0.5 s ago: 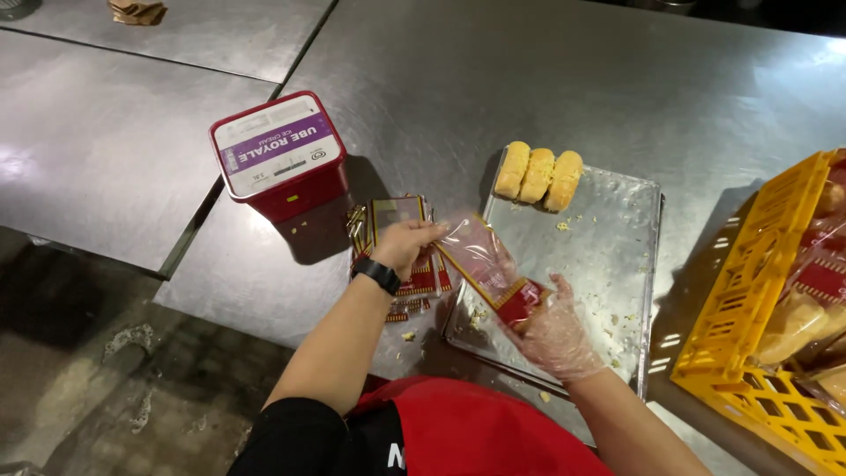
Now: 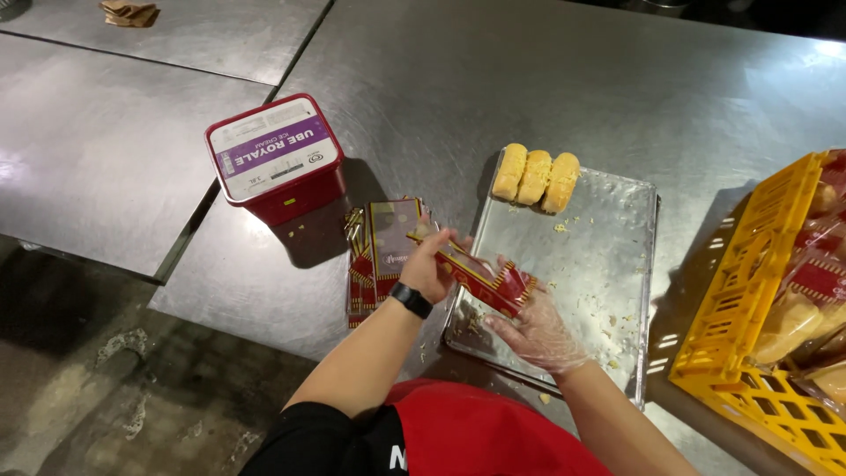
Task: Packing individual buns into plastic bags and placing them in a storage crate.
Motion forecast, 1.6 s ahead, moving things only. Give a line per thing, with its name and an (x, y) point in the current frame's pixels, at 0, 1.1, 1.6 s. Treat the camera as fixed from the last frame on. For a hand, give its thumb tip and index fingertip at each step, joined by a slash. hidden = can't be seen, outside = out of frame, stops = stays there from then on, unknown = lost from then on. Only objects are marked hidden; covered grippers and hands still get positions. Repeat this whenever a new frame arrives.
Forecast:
clear plastic bag with red and gold print: (478, 275) (419, 247) (429, 249)
oblong yellow bun: (560, 182) (564, 181) (559, 211)
left hand: (439, 232)/(441, 223) (374, 221)/(384, 219) (381, 216)/(391, 217)
right hand: (489, 320)/(484, 283) (558, 205)/(571, 172) (547, 242)/(558, 205)

